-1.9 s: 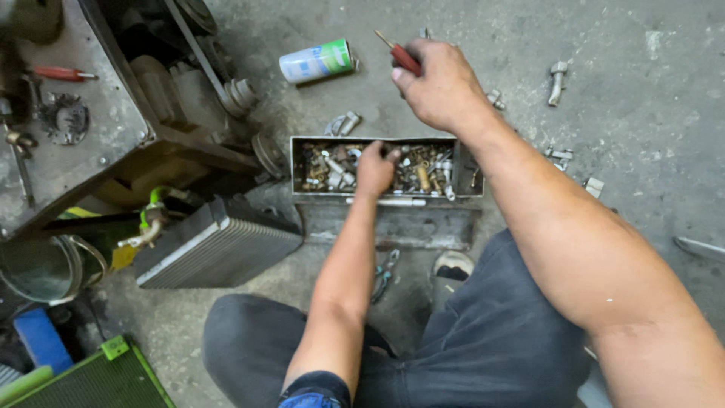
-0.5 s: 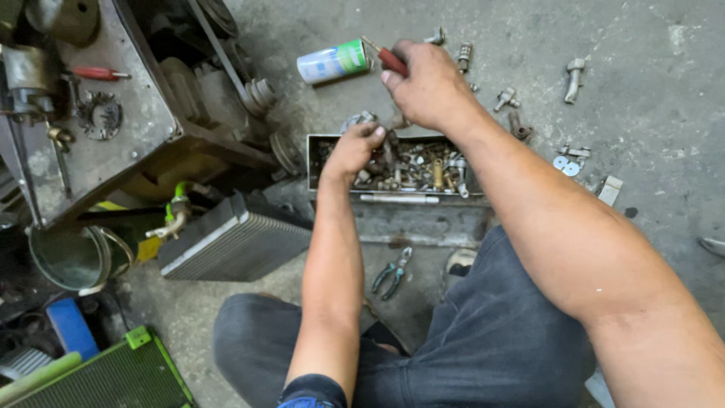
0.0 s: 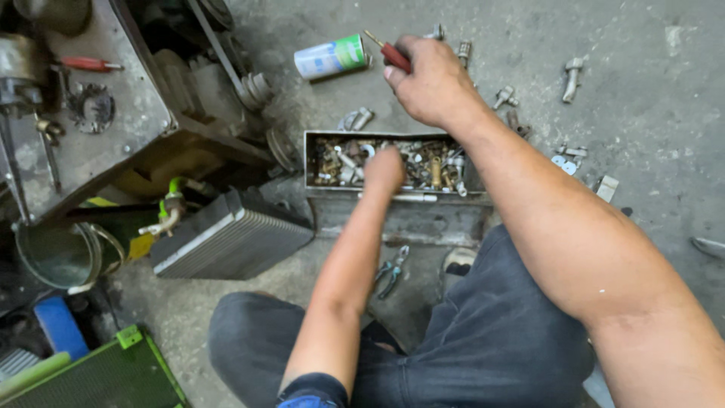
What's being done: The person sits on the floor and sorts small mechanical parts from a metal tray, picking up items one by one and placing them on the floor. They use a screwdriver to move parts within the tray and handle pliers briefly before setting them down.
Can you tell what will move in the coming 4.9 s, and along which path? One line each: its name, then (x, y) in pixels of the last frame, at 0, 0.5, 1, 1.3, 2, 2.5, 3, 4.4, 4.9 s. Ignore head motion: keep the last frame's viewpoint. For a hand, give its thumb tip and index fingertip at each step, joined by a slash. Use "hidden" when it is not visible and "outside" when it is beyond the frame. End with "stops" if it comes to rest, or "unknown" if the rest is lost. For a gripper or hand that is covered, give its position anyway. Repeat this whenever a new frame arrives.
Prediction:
straight steel pipe fitting with nut: hidden hidden hidden hidden hidden (389, 141) (391, 104) stops
left hand: (398, 157)/(394, 156) (413, 159)/(406, 165) (419, 143)/(417, 147) (386, 166)/(383, 160) (387, 166)/(391, 160) (386, 109)/(390, 116) (398, 174)/(396, 169) (397, 171)/(401, 158) (400, 175)/(397, 145)

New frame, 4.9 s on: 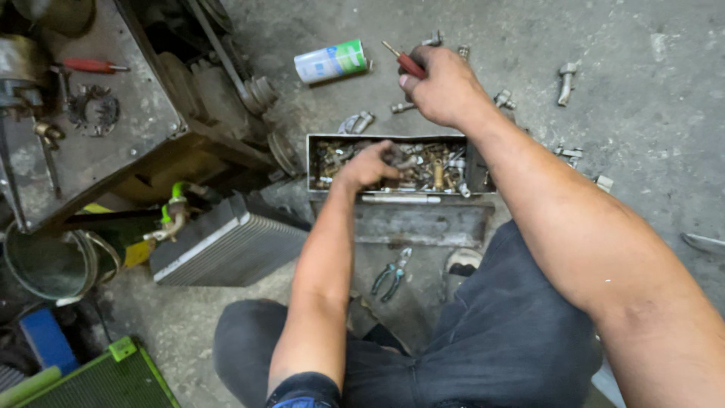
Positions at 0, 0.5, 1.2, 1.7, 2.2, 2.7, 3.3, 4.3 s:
red-handled screwdriver: (409, 65) (394, 65) (411, 64) (416, 67) (394, 67) (401, 67) (402, 66) (406, 73)
curved metal pipe fitting: hidden (407, 144) (418, 129) stops
left hand: (406, 176)/(403, 147) (406, 156)/(411, 130) (400, 164)/(399, 157) (404, 185)/(405, 184) (411, 173)/(414, 166) (416, 163)/(413, 153) (411, 150)/(403, 152) (417, 183)/(416, 176)

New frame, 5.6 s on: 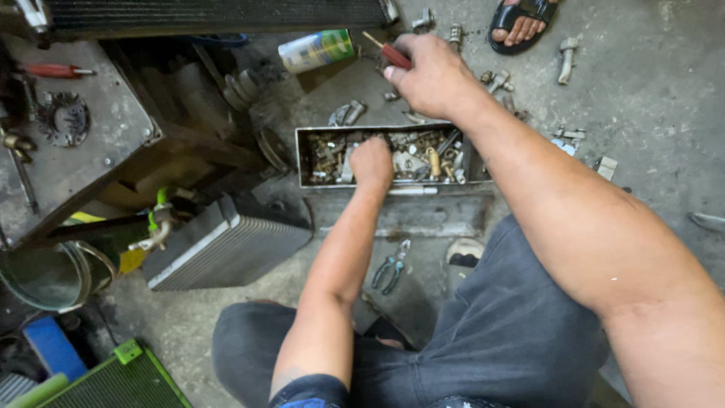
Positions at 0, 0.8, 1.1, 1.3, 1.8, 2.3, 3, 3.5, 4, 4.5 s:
red-handled screwdriver: (393, 56) (389, 54) (395, 53) (390, 54) (392, 52) (394, 51) (388, 54) (399, 55) (409, 59) (405, 56)
small brass fitting: hidden (383, 116) (384, 88) stops
left hand: (379, 145)/(378, 147) (393, 115)/(390, 111) (384, 156)/(380, 150) (386, 154)/(384, 153) (414, 146)/(408, 131) (389, 168)/(383, 166) (407, 153)/(413, 152) (405, 147)/(397, 141) (400, 153)/(402, 148) (408, 148)/(403, 145)

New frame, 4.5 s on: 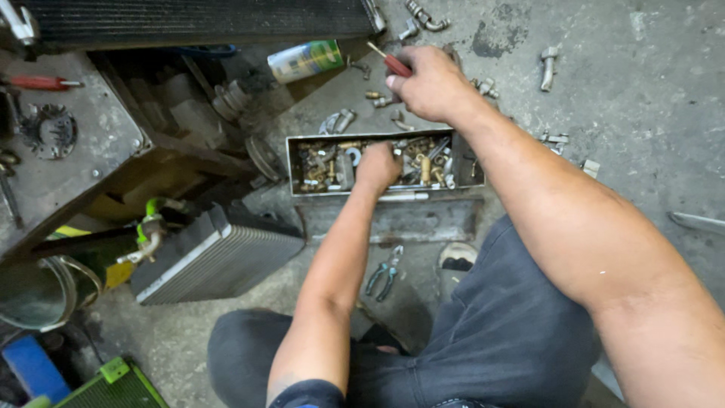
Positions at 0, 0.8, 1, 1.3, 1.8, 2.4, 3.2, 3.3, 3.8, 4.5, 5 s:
red-handled screwdriver: (395, 65) (395, 63) (388, 67) (395, 66) (407, 66) (429, 65) (398, 65) (402, 64) (395, 61) (371, 65) (376, 66)
left hand: (399, 154)/(394, 151) (408, 153)/(404, 155) (416, 145)/(416, 150) (420, 132)/(424, 136) (425, 149)/(423, 141) (426, 148)/(426, 144) (441, 135)/(443, 139) (442, 129)/(447, 133) (313, 131)/(292, 137) (388, 169)/(382, 166) (363, 153)/(347, 153)
right hand: (390, 83)/(396, 77) (388, 82)/(394, 70) (385, 84)/(391, 71) (390, 82)/(396, 68) (401, 83)/(409, 71) (422, 83)/(427, 78) (391, 82)/(398, 67) (392, 81)/(400, 66) (384, 78)/(391, 66) (367, 84)/(375, 77) (371, 84)/(381, 74)

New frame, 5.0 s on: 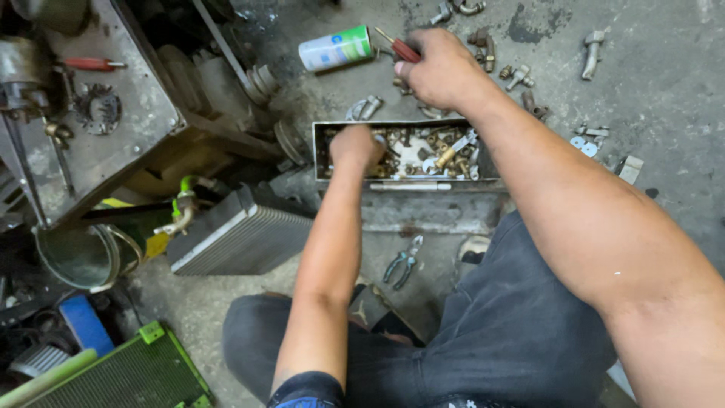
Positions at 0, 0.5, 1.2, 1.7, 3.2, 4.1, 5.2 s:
left hand: (388, 141)/(371, 141) (392, 109)/(376, 118) (376, 153)/(373, 151) (385, 150)/(383, 152) (384, 149)/(384, 154) (387, 150)/(388, 152) (431, 135)/(428, 121)

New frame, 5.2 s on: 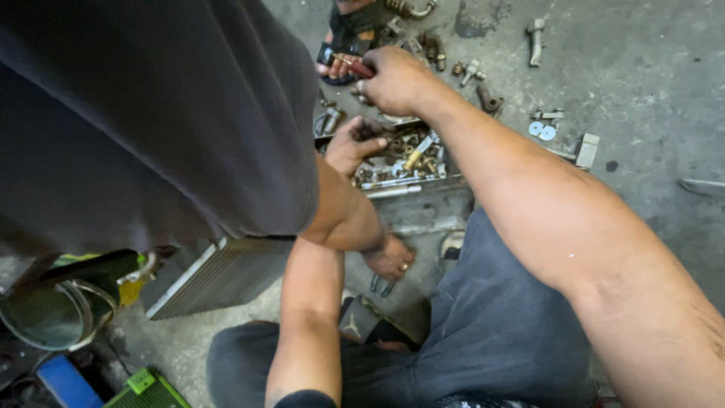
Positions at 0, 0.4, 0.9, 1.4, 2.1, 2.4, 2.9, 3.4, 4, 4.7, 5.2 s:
red-handled screwdriver: (360, 67) (366, 65) (360, 91) hidden hidden hidden hidden hidden hidden hidden hidden
metal toolbox tray of parts: (379, 156) (379, 156) (379, 156) (387, 155) (392, 146) stops
left hand: (392, 138)/(387, 124) (393, 126)/(389, 105) (334, 87)/(356, 85) (288, 139)/(257, 142) (291, 141)/(264, 134) (290, 143)/(261, 133) (290, 146)/(263, 133) (291, 147)/(269, 137) stops
right hand: (353, 89)/(360, 76) (362, 85)/(368, 72) (356, 88)/(360, 91) (371, 127)/(371, 114) (357, 172)/(351, 167) (357, 155)/(352, 151) (362, 167)/(351, 163) (375, 162)/(359, 162) (363, 166)/(356, 162) (355, 169)/(346, 168) (342, 154)/(349, 170)

